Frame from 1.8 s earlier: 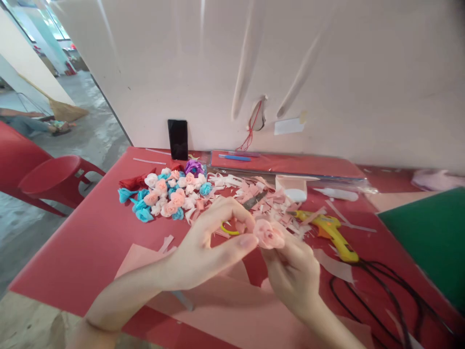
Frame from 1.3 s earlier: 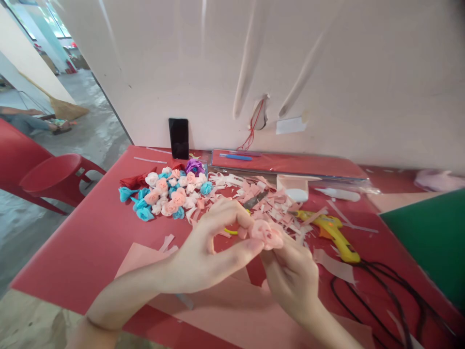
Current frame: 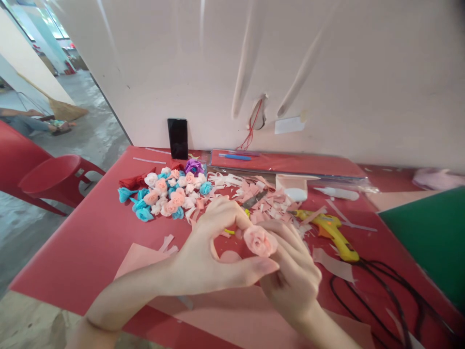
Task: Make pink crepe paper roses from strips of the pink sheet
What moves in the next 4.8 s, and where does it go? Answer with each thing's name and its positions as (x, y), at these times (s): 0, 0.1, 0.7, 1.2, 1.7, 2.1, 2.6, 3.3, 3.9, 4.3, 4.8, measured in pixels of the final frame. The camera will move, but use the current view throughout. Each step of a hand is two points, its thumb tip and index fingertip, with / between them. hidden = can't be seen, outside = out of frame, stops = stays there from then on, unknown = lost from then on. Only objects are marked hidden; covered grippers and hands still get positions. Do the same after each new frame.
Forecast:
pink crepe paper rose: (259, 240) (260, 239) (271, 239) (264, 227) (271, 241) (266, 243) (269, 252) (283, 213) (284, 215) (277, 214) (300, 257)
left hand: (278, 260)/(243, 252) (273, 255)/(243, 252) (268, 250)/(260, 243) (264, 239)/(266, 250) (267, 241)/(270, 250) (266, 250)/(274, 256) (262, 241)/(263, 254) (230, 235)/(235, 236) (210, 262)/(214, 266) (207, 258)/(212, 266) (199, 254)/(204, 260)
right hand: (259, 244)/(240, 240) (259, 243)/(242, 243) (259, 241)/(254, 264) (252, 241)/(241, 269) (264, 241)/(249, 252) (259, 250)/(257, 274) (255, 246)/(247, 256) (271, 223)/(270, 242) (280, 223)/(282, 250) (274, 223)/(277, 247) (278, 234)/(261, 234)

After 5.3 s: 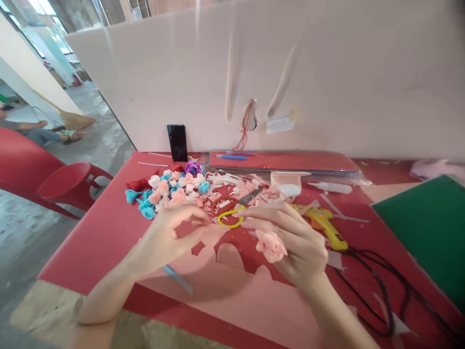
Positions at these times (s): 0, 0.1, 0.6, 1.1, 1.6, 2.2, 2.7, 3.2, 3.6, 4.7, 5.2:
pink crepe paper rose: (271, 245) (270, 244) (278, 241) (267, 219) (262, 229) (265, 247) (268, 256) (267, 257) (269, 259) (268, 256) (265, 254)
pink crepe paper petal: (214, 234) (220, 223) (242, 214) (228, 243) (235, 264) (228, 255) (226, 271) hidden hidden (226, 250) (226, 239)
left hand: (200, 225)/(208, 229) (212, 212)/(218, 215) (251, 217)/(258, 218) (236, 211)/(243, 212) (238, 223)/(240, 222) (234, 233)/(243, 237) (240, 247)/(244, 243) (240, 254)/(245, 249) (239, 250)/(243, 250) unknown
right hand: (260, 228)/(240, 232) (256, 231)/(241, 240) (254, 230)/(241, 238) (259, 248)/(254, 260) (259, 252)/(268, 284) (252, 260)/(248, 281) (251, 263)/(247, 286) (257, 269)/(244, 279) (254, 268)/(249, 291) (259, 260)/(242, 277) (257, 258)/(239, 272)

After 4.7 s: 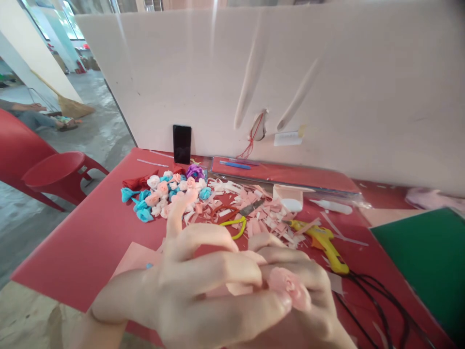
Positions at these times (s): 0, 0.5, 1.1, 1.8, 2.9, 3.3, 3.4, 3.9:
pink crepe paper rose: (290, 288) (288, 286) (289, 286) (289, 283) (285, 260) (287, 258) (287, 257) (279, 247)
pink crepe paper petal: (243, 278) (244, 265) (248, 250) (272, 231) (278, 236) (277, 235) (278, 234) (270, 232)
right hand: (281, 293)/(256, 309) (281, 293)/(253, 302) (266, 284)/(256, 299) (278, 260)/(255, 252) (273, 246)/(266, 261) (272, 244)/(266, 259) (272, 243)/(266, 260) (268, 239)/(278, 274)

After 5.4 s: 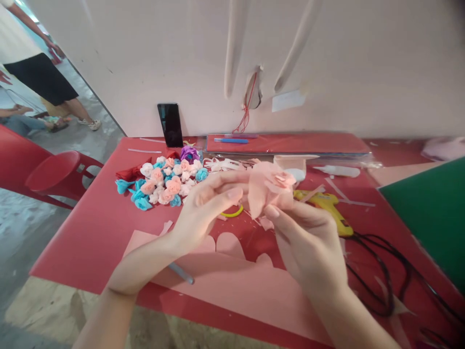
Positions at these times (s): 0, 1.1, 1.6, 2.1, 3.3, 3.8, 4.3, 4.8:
pink crepe paper rose: (280, 184) (264, 196) (262, 203) (257, 203) (238, 231) (229, 237) (220, 242) (223, 240)
pink crepe paper petal: (259, 190) (253, 213) (254, 219) (251, 219) (263, 247) (252, 251) (246, 252) (251, 248)
left hand: (249, 191)/(258, 185) (260, 208)/(255, 199) (267, 216)/(250, 201) (258, 216)/(233, 193) (245, 250)/(272, 200) unknown
right hand: (261, 208)/(260, 211) (251, 225)/(248, 220) (249, 227)/(245, 229) (244, 222)/(245, 242) (261, 246)/(262, 272) (262, 249)/(256, 270) (251, 249)/(248, 276) (246, 245)/(247, 270)

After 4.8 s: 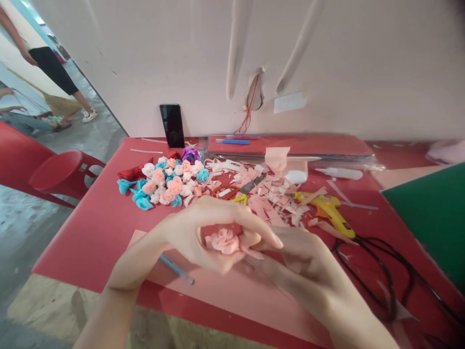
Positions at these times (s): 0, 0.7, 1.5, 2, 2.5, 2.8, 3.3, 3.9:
pink crepe paper rose: (224, 240) (233, 225) (236, 222) (241, 226) (248, 218) (249, 212) (251, 208) (277, 223)
pink crepe paper petal: (251, 249) (254, 223) (257, 225) (260, 228) hidden hidden hidden (254, 216)
left hand: (231, 249)/(277, 257) (238, 235)/(278, 227) (243, 237)/(278, 221) (244, 236)/(280, 228) (248, 232)/(276, 216) (262, 226)/(271, 209) (261, 221)/(267, 200) (251, 205)/(263, 221)
right hand: (247, 246)/(247, 271) (265, 235)/(256, 249) (260, 231)/(255, 243) (271, 240)/(255, 243) (267, 229)/(258, 241) (265, 225)/(256, 237) (262, 217)/(255, 230) (266, 216)/(259, 235)

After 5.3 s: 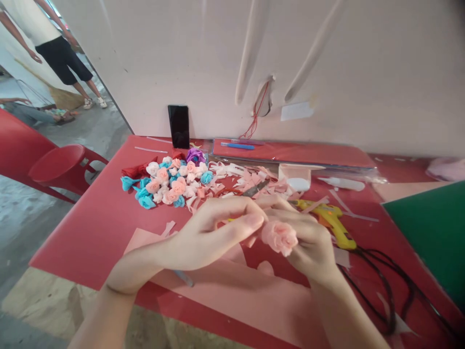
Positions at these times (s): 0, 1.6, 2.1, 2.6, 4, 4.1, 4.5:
pink crepe paper rose: (280, 238) hidden (301, 235) (295, 232) (277, 231) (280, 217) (286, 220)
pink crepe paper petal: (254, 235) (273, 255) (281, 254) (282, 251) (259, 233) (262, 221) (266, 223)
left hand: (263, 216)/(253, 248) (289, 242)/(275, 236) (290, 261)/(278, 247) (278, 252)/(276, 255) (263, 229)/(255, 238) (262, 228)/(256, 241) (272, 227)/(273, 204)

